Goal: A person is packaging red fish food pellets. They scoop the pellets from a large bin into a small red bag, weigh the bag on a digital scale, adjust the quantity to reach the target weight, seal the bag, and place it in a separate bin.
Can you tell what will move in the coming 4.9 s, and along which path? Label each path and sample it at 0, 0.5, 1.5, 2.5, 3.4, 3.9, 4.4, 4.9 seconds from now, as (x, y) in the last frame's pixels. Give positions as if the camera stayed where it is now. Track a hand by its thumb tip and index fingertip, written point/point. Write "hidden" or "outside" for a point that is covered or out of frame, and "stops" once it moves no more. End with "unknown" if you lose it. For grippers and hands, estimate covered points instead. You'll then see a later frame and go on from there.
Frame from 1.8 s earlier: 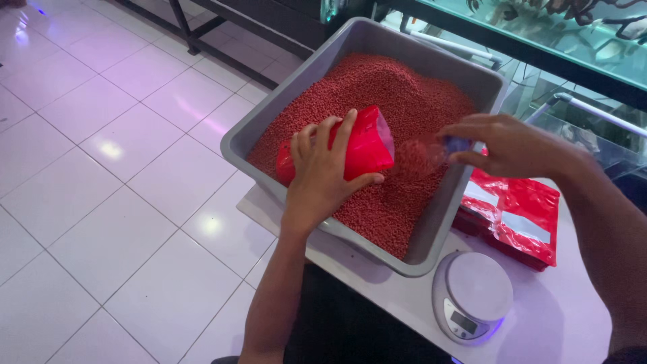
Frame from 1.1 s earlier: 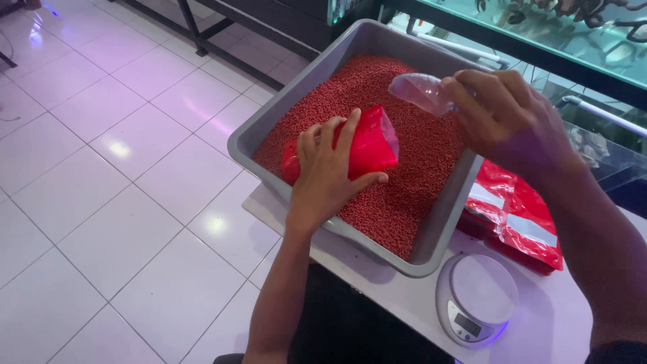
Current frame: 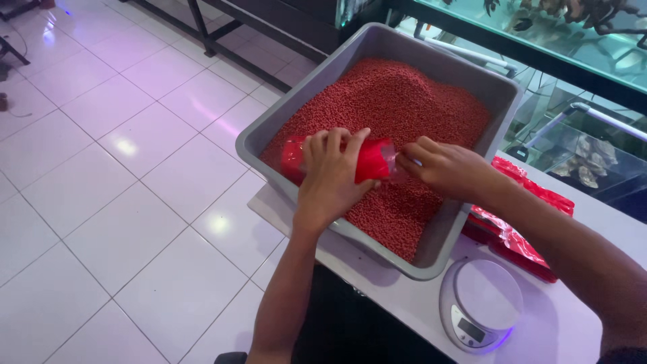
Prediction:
red stand-up pouch: (344, 160) (341, 159) (337, 153) (341, 145) (332, 141) (333, 142) (340, 150) (339, 150)
clear plastic bottle scoop with blue cap: (400, 165) (397, 209) (419, 111) (427, 164) (388, 124) (386, 207) (444, 142) (410, 127)
left hand: (373, 186)/(367, 135) (374, 182)/(363, 139) (377, 175)/(354, 117) (382, 168)/(349, 107) (373, 152)/(337, 100) (374, 154)/(341, 102) (382, 172)/(355, 114) (381, 175)/(358, 115)
right hand: (416, 171)/(408, 165) (411, 221)/(408, 208) (446, 120)/(442, 107) (449, 165)/(431, 142) (416, 135)/(407, 119) (398, 214)/(392, 198) (471, 149)/(456, 125) (436, 133)/(434, 123)

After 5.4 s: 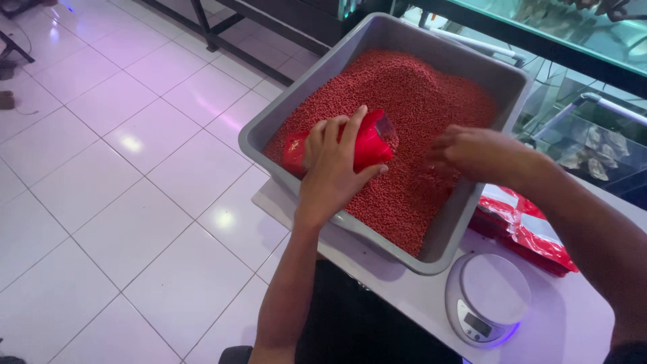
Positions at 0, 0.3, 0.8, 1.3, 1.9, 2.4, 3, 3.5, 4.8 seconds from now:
red stand-up pouch: (344, 146) (343, 147) (345, 146) (341, 144) (340, 142) (341, 143) (342, 142) (346, 130) (600, 262)
clear plastic bottle scoop with blue cap: (433, 177) (421, 196) (446, 136) (407, 126) (405, 201) (420, 187) (406, 120) (404, 162) (412, 199)
left hand: (388, 170)/(362, 110) (385, 172)/(365, 112) (387, 172)/(364, 111) (385, 166)/(361, 107) (385, 161)/(358, 107) (385, 162)/(359, 108) (387, 164)/(361, 106) (382, 143)/(345, 90) (555, 225)/(555, 209)
right hand: (443, 171)/(423, 164) (437, 199)/(427, 190) (471, 140)/(454, 117) (430, 134)/(422, 126) (415, 207)/(407, 196) (441, 188)/(421, 173) (435, 132)/(429, 118) (431, 174)/(425, 123) (622, 302)/(602, 296)

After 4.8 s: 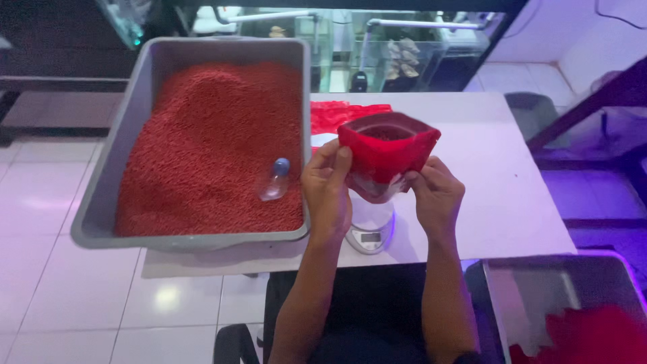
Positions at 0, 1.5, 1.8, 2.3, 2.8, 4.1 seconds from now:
red stand-up pouch: (384, 157) (459, 203) (457, 195) (448, 192) (391, 184) (383, 190)
left hand: (349, 149)/(345, 138) (440, 202)/(446, 186) (440, 195)/(444, 177) (424, 184)/(431, 171) (371, 182)/(368, 166) (388, 219)/(362, 172)
right hand: (404, 174)/(400, 175) (480, 213)/(457, 200) (468, 203)/(445, 192) (471, 201)/(447, 190) (410, 178)/(389, 194) (395, 211)/(394, 197)

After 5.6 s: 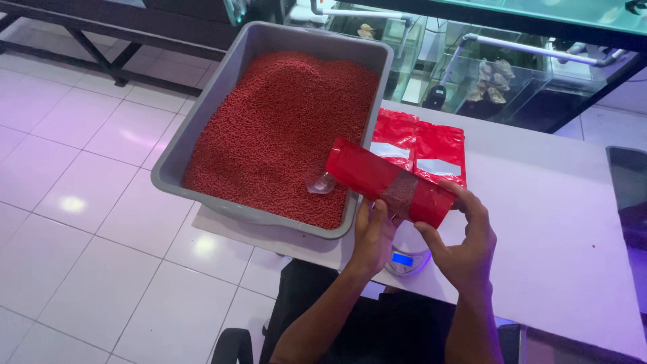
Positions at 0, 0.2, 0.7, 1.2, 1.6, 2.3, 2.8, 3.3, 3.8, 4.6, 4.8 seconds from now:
red stand-up pouch: (390, 183) (388, 182) (388, 183) (394, 193) (424, 208) (430, 216) (430, 216) (431, 216) (396, 192) (388, 182) (387, 182)
left hand: (379, 199)/(381, 176) (375, 196)/(379, 173) (375, 197)/(377, 175) (378, 202)/(373, 184) (396, 212)/(407, 196) (409, 228)/(410, 193) (417, 242)/(410, 198) (426, 240)/(415, 208) (400, 215)/(386, 184) (380, 203)/(384, 181) (379, 203)/(383, 182)
right hand: (411, 223)/(459, 184) (409, 222)/(455, 183) (410, 224)/(452, 190) (398, 237)/(426, 202) (403, 243)/(423, 218) (448, 241)/(454, 215) (443, 238)/(447, 218) (434, 236)/(432, 220) (409, 240)/(450, 201) (413, 217)/(458, 175) (415, 218)/(453, 178)

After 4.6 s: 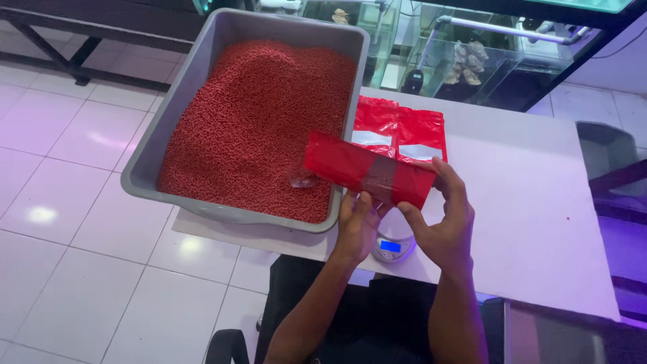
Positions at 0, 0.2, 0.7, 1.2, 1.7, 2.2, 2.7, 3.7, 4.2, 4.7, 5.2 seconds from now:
red stand-up pouch: (370, 170) (369, 170) (367, 173) (405, 190) (414, 197) (415, 197) (414, 197) (377, 173) (368, 167) (373, 169) (393, 185)
left hand: (364, 191)/(367, 169) (363, 191)/(366, 170) (361, 193)/(360, 173) (400, 208)/(397, 186) (406, 221)/(397, 179) (404, 218)/(396, 173) (410, 228)/(398, 180) (372, 189)/(363, 162) (363, 187)/(363, 164) (364, 186)/(363, 163) (393, 203)/(387, 181)
right hand: (397, 204)/(439, 159) (399, 204)/(434, 162) (392, 213)/(422, 174) (388, 227)/(401, 206) (409, 223)/(421, 197) (435, 213)/(434, 193) (425, 215)/(431, 195) (404, 221)/(454, 173) (402, 206)/(451, 159) (400, 209)/(436, 170) (389, 224)/(413, 189)

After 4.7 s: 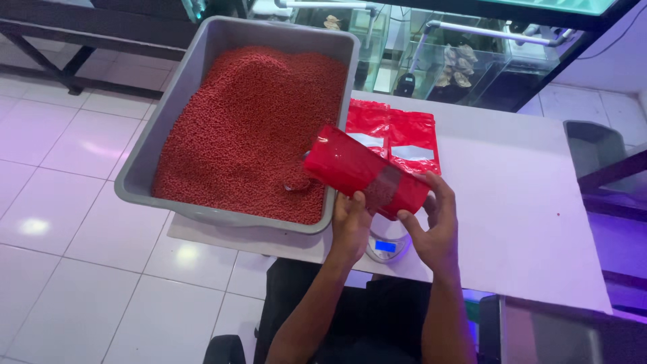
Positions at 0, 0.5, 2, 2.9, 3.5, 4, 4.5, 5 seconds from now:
red stand-up pouch: (366, 173) (386, 188) (407, 201) (404, 207) stops
left hand: (357, 189)/(356, 167) (386, 205)/(380, 184) (406, 225)/(392, 180) (410, 203)/(407, 197) (407, 203)/(403, 199) (398, 199)/(394, 196) (394, 196)/(393, 193) (406, 220)/(393, 171)
right hand: (393, 212)/(427, 172) (383, 227)/(406, 191) (404, 218)/(419, 184) (407, 202)/(413, 196) (418, 203)/(423, 199) (433, 202)/(439, 196) (428, 204)/(431, 197) (414, 215)/(424, 186)

